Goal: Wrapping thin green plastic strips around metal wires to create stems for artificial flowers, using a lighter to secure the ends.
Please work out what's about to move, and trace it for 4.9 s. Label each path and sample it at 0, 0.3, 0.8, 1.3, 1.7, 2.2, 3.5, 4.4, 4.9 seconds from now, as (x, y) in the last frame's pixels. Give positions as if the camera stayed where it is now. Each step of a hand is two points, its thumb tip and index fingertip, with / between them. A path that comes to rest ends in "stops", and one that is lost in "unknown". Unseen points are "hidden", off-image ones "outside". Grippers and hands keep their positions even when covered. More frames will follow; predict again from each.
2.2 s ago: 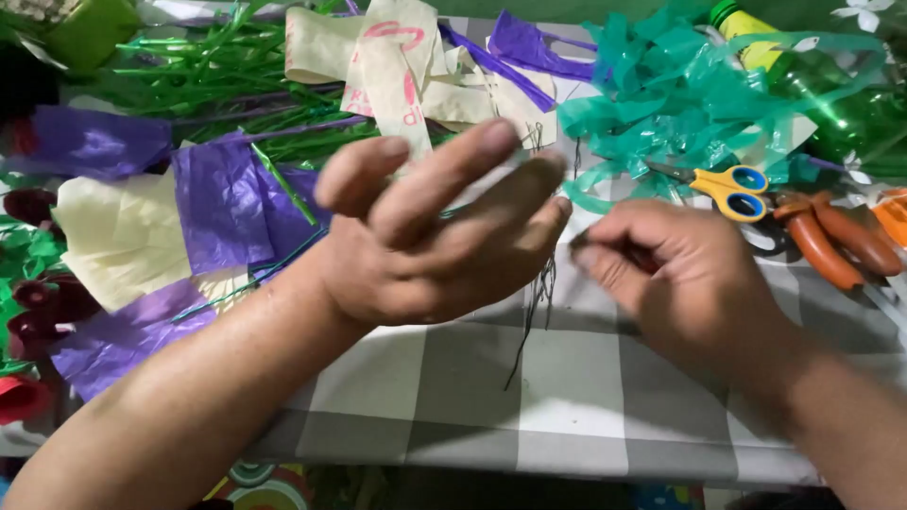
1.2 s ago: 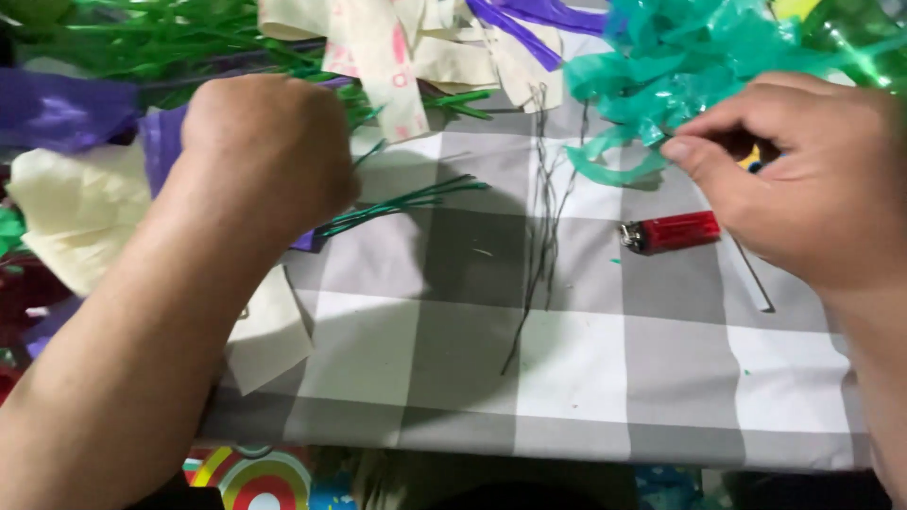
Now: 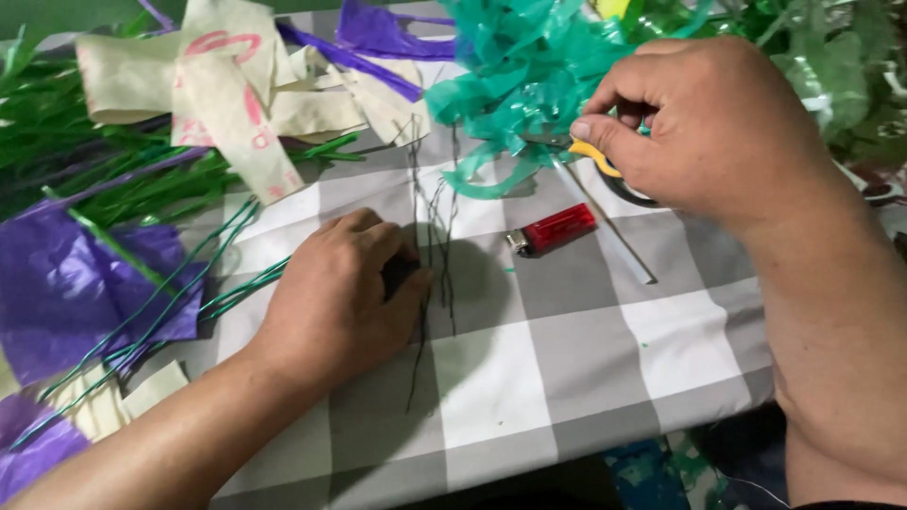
yellow and blue scissors: (584, 149) (584, 149) (584, 149) (584, 149) (584, 149) (584, 149) (544, 193) (590, 126) (577, 109)
long green plastic strip: (489, 184) (489, 184) (497, 164) (651, 90) (758, 83) (504, 259) (254, 186) (236, 187) (214, 195)
tangled green plastic strip: hidden hidden hidden hidden hidden hidden (548, 149) (641, 51) (606, 45)
long dark metal wire: (424, 290) (421, 280) (414, 254) (401, 286) stops
left hand: (426, 280)/(400, 275) (402, 279)/(396, 254) (354, 277)/(378, 242) (324, 214)/(343, 166) (311, 226)/(324, 186) (495, 394)/(478, 221) outside outside/(62, 71) outside/(1, 56)
right hand: (585, 126)/(595, 123) (567, 162)/(567, 151) (511, 192)/(513, 169) outside outside (482, 361)/(506, 361) (583, 219)/(553, 181) outside (603, 47)/outside

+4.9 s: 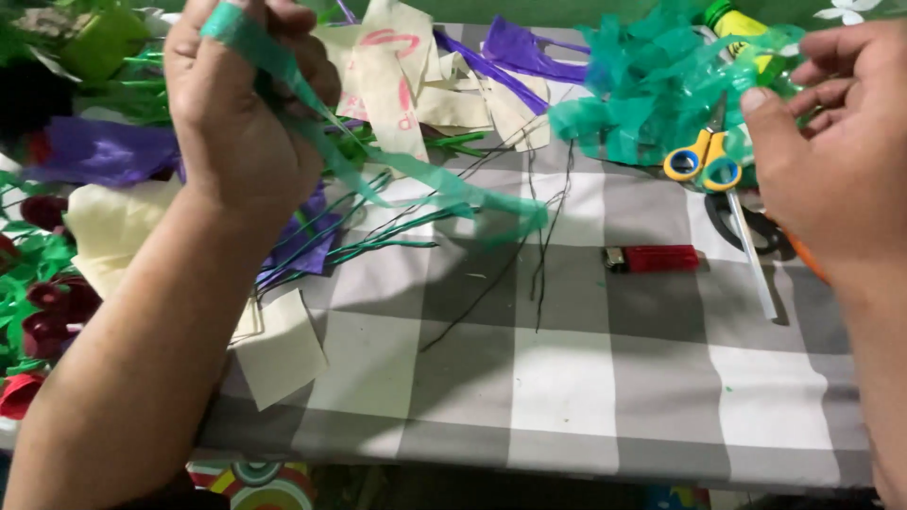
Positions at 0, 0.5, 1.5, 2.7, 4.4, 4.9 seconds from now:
yellow and blue scissors: (706, 153) (706, 153) (706, 153) (702, 152) (856, 104) (770, 111)
long green plastic strip: (383, 159) (374, 177) (384, 199) (380, 190) (363, 188) (437, 197)
tangled green plastic strip: (758, 92) (744, 127) (739, 140) hidden (740, 175) (740, 175)
left hand: (247, 11)/(291, 24) outside/(300, 45) (318, 37)/(336, 69) (304, 7)/(331, 62) (327, 20)/(318, 68) (441, 142)/(452, 138)
right hand: (754, 94)/(810, 43) (760, 135)/(771, 139) (749, 152)/(755, 135) (681, 170)/(731, 154) (858, 128)/(881, 83) (787, 160)/(765, 45)

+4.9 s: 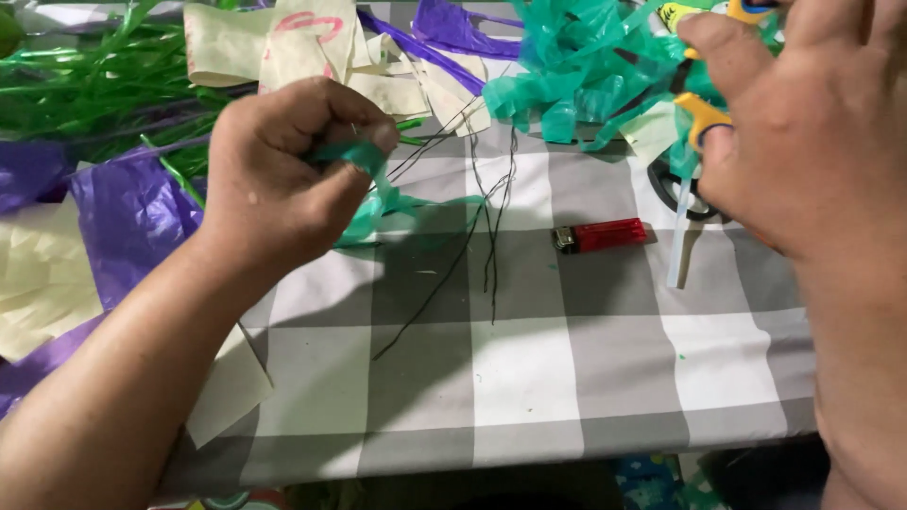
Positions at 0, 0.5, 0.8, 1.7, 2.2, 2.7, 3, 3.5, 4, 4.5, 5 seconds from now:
yellow and blue scissors: (704, 85) (543, 223) (533, 233) (722, 169) (542, 186) (767, 67) (773, 74) (502, 255) (509, 258) (512, 284) (541, 269)
long green plastic strip: (371, 205) (462, 234) (459, 237) (344, 188) (471, 252) (362, 228) (371, 225) (404, 249) (432, 265) (453, 260) (472, 236)
tangled green plastic strip: (683, 149) hidden hidden (549, 163) (634, 134) (706, 110) (693, 117) (658, 155) stops
left hand: (368, 145)/(379, 139) (429, 246)/(496, 157) (414, 248)/(476, 218) (291, 43)/(289, 79) (488, 240)/(515, 230) (359, 107)/(370, 82) (386, 131)/(401, 114) (428, 182)/(485, 191) (465, 231)/(510, 216) (461, 254)/(507, 190) (457, 222)/(488, 138)
right hand: (724, 133)/(694, 17) (583, 241)/(523, 191) (573, 256)/(509, 201) (758, 210)/(707, 124) (573, 247)/(501, 155) (723, 59)/(718, 84) (738, 86)/(737, 120) (542, 281)/(508, 233) (554, 285)/(507, 238) (560, 303)/(493, 254) (573, 333)/(512, 243)

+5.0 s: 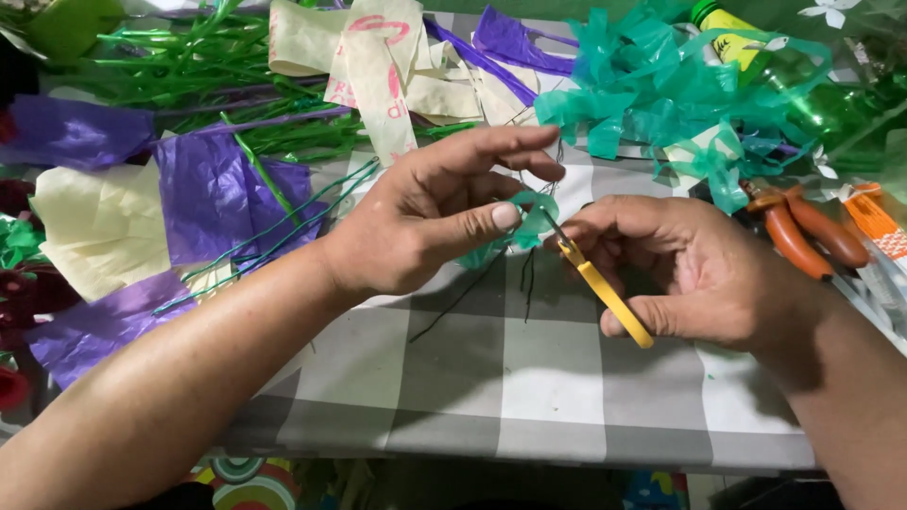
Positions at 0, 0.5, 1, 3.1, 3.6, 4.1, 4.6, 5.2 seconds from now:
yellow and blue scissors: (584, 265) (581, 264) (577, 264) (716, 173) (745, 181) stops
long green plastic strip: (522, 227) (523, 218) (512, 214) hidden (331, 183) (320, 183) (273, 196) (324, 163)
left hand: (510, 213)/(548, 138) (515, 213)/(540, 209) (523, 238)/(545, 187) unknown
right hand: (607, 330)/(555, 240) (609, 326)/(552, 247) (605, 329)/(555, 250) (687, 173)/(705, 148) (598, 188)/(583, 167) (583, 182)/(584, 174) (610, 163)/(594, 152) (544, 243)/(517, 222)

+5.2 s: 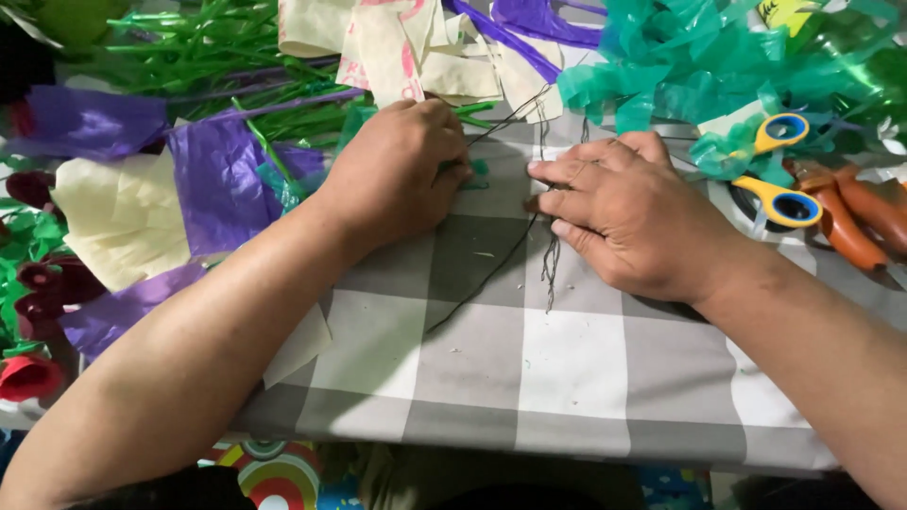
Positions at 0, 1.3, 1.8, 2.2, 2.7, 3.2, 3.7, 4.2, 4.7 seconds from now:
long green plastic strip: (333, 149) (366, 174) (361, 175) (363, 197) (359, 207) (357, 216) (356, 214) (358, 218) (363, 205)
thin bare metal wire: (507, 120) (569, 156) (550, 169) (567, 203) (580, 232) (576, 244) (575, 250) (567, 250) (560, 236)
left hand: (464, 171)/(459, 171) (515, 204)/(517, 203) (493, 173)/(493, 170) (558, 217)/(568, 201) (565, 247)/(575, 246) (561, 264)/(577, 249) (562, 263)/(566, 252) (555, 256)/(522, 286) (550, 234)/(534, 248)
right hand: (562, 229)/(533, 208) (662, 127)/(659, 108) (630, 151)/(623, 150) (583, 205)/(587, 190) (626, 233)/(596, 223) (594, 271)/(596, 238) (591, 260)/(597, 250) (581, 258)/(594, 267) (589, 232)/(592, 226)

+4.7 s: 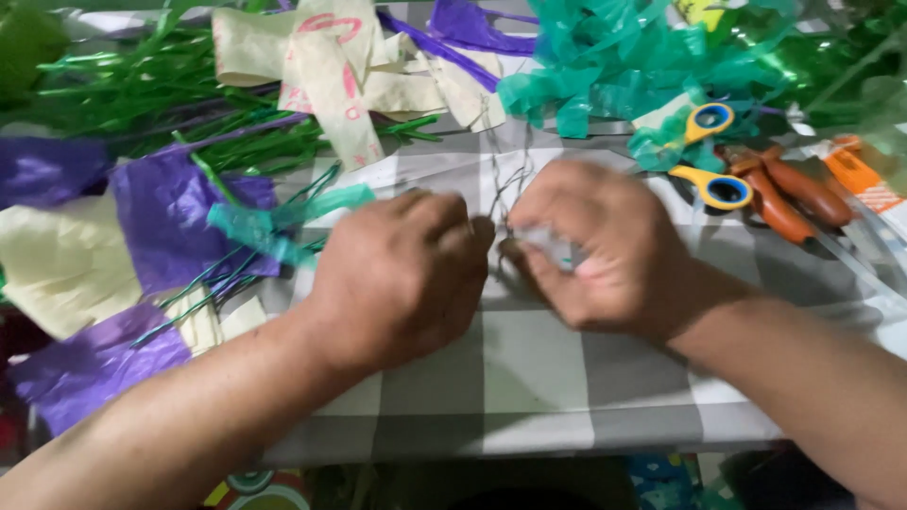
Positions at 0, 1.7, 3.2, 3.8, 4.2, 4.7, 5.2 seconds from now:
long green plastic strip: (291, 227) (384, 275) (360, 212) (356, 207) (365, 212) stops
thin bare metal wire: (496, 238) hidden (331, 172) hidden hidden hidden hidden
translucent glue stick: hidden hidden (685, 234) (795, 247) (553, 198) (529, 126) (595, 179)
red lighter: (613, 228) (613, 228) (613, 228) (613, 228) (610, 228) (607, 227) (530, 220)
left hand: (480, 237)/(468, 253) outside/(139, 36) (508, 278)/(496, 253) (504, 252)/(496, 248) (533, 285)/(525, 243) (455, 186)/(452, 168) (489, 231)/(517, 180)
right hand: (518, 232)/(520, 226) (609, 272)/(598, 280) (708, 188)/(756, 199) (787, 177)/(777, 178) (541, 212)/(612, 217) (585, 255)/(579, 203) (557, 192)/(521, 182)

